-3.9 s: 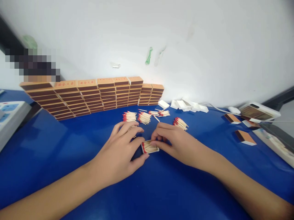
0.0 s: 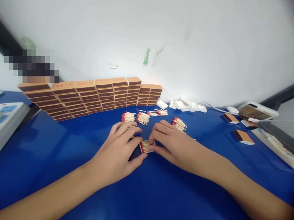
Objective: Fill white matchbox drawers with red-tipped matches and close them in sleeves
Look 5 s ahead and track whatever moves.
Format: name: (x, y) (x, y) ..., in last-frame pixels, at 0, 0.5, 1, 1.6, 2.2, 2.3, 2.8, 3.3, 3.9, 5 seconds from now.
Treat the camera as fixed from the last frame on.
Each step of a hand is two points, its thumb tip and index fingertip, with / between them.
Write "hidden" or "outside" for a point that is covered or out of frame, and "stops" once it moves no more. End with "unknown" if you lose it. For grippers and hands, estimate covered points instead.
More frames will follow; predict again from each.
small bunch of red-tipped matches: hidden (181, 141) (171, 138) (167, 135) (165, 133) (165, 133) (165, 135) (165, 136) (162, 137) hidden
right hand: (149, 145)/(152, 148) (181, 138)/(186, 141) (175, 142)/(179, 144) (172, 134)/(174, 137) (169, 134)/(171, 138) (169, 133)/(171, 137) (168, 135)/(172, 138) (172, 134)/(177, 140) (167, 137)/(168, 140) (163, 131)/(164, 131)

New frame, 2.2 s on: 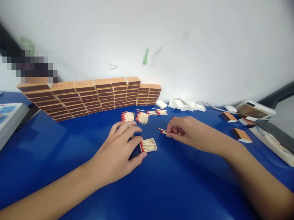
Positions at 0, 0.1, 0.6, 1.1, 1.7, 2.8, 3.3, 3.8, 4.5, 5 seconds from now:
small bunch of red-tipped matches: (162, 129) (162, 129) (162, 129) (162, 129) (162, 129) (161, 129) (157, 132) hidden hidden hidden
small bunch of red-tipped matches: hidden hidden hidden hidden hidden hidden hidden hidden (172, 136) (165, 136)
right hand: (168, 133)/(171, 137) (168, 132)/(170, 136) (168, 134)/(171, 137) (171, 133)/(176, 139) (167, 136)/(167, 140) (162, 130)/(163, 130) (159, 131)/(161, 135) (158, 133)/(156, 134) (176, 135)/(180, 137) (170, 136)/(171, 140)

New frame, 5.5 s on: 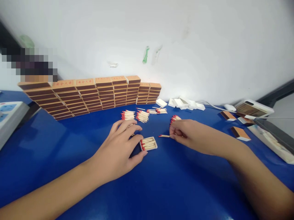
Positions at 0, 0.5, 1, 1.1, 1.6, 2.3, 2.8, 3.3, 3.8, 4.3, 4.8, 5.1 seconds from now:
small bunch of red-tipped matches: (165, 136) (162, 135) (147, 143) (148, 143) hidden hidden hidden hidden hidden hidden hidden hidden
small bunch of red-tipped matches: hidden hidden hidden hidden (179, 134) (178, 136) (172, 136) (149, 143) (149, 144) (149, 144) hidden hidden
right hand: (173, 135)/(175, 139) (164, 135)/(168, 137) (151, 141)/(151, 143) (150, 143)/(150, 146) (181, 135)/(185, 136) (179, 135)/(180, 137) (175, 136)/(178, 139) (156, 141)/(155, 144) (159, 142)/(158, 144) (155, 142)/(155, 145) (152, 142)/(153, 145) (153, 142)/(153, 146)

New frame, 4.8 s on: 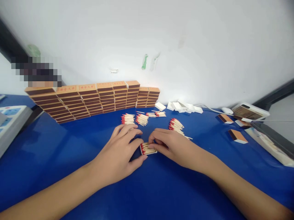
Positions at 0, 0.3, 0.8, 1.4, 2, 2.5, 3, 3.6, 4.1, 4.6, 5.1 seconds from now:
white matchbox drawer: (148, 149) (148, 148) (148, 148) (147, 146) (140, 126) (142, 126) (140, 124) (138, 136) (136, 136) hidden hidden
orange and brown matchbox sleeve: (154, 90) (154, 90) (154, 90) (153, 88) (157, 116) (158, 119) (156, 121) (148, 133) (145, 133) (63, 83) (63, 85)
left hand: (145, 154)/(143, 146) (146, 154)/(143, 146) (146, 153)/(144, 146) (143, 152)/(142, 144) (137, 133)/(135, 126) (138, 134)/(137, 123) (137, 133)/(136, 121) (146, 147)/(144, 129) (142, 142)/(140, 128) (50, 81)/(51, 78) (55, 84)/(54, 81)
right hand: (151, 144)/(152, 147) (152, 144)/(152, 149) (150, 146)/(155, 150) (153, 87)/(160, 92) (163, 110)/(163, 119) (161, 115)/(162, 123) (160, 118)/(163, 126) (160, 128)/(147, 117) (159, 128)/(145, 120) (155, 132)/(145, 128) (154, 133)/(145, 131)

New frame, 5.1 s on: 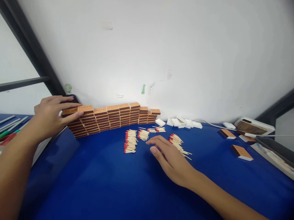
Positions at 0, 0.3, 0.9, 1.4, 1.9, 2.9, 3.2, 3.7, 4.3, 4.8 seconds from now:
white matchbox drawer: (160, 122) (160, 122) (160, 122) (159, 118) (149, 161) (149, 159) (149, 159) stops
small bunch of red-tipped matches: hidden hidden hidden hidden hidden (175, 153) (173, 155) (169, 153) (149, 159) (150, 163)
left hand: (82, 110)/(79, 107) (84, 111)/(76, 101) (134, 149)/(137, 149) (134, 151)/(135, 153) (144, 169)/(144, 155) (142, 163)/(143, 157) stops
right hand: (151, 147)/(145, 145) (153, 145)/(147, 146) (168, 123)/(167, 125) (162, 121)/(163, 124) (154, 162)/(155, 164) (178, 155)/(182, 157) (177, 155)/(179, 155) (174, 153)/(176, 157) (154, 160)/(153, 162) (158, 159)/(156, 162)

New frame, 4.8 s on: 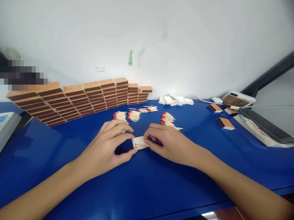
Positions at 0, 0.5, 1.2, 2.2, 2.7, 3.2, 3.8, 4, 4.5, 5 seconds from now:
small bunch of red-tipped matches: hidden (168, 131) (166, 132) (140, 145) hidden hidden hidden hidden hidden hidden
small bunch of red-tipped matches: hidden hidden hidden hidden (173, 129) (172, 128) (171, 129) (169, 133) (142, 145) (140, 145)
right hand: (149, 139)/(147, 143) (174, 132)/(175, 133) (168, 130)/(174, 135) (146, 140)/(146, 141) (179, 129)/(179, 131) (179, 130)/(178, 132) (175, 132)/(175, 134) (174, 135)/(174, 137) (147, 146)/(145, 147) (145, 145)/(144, 146)

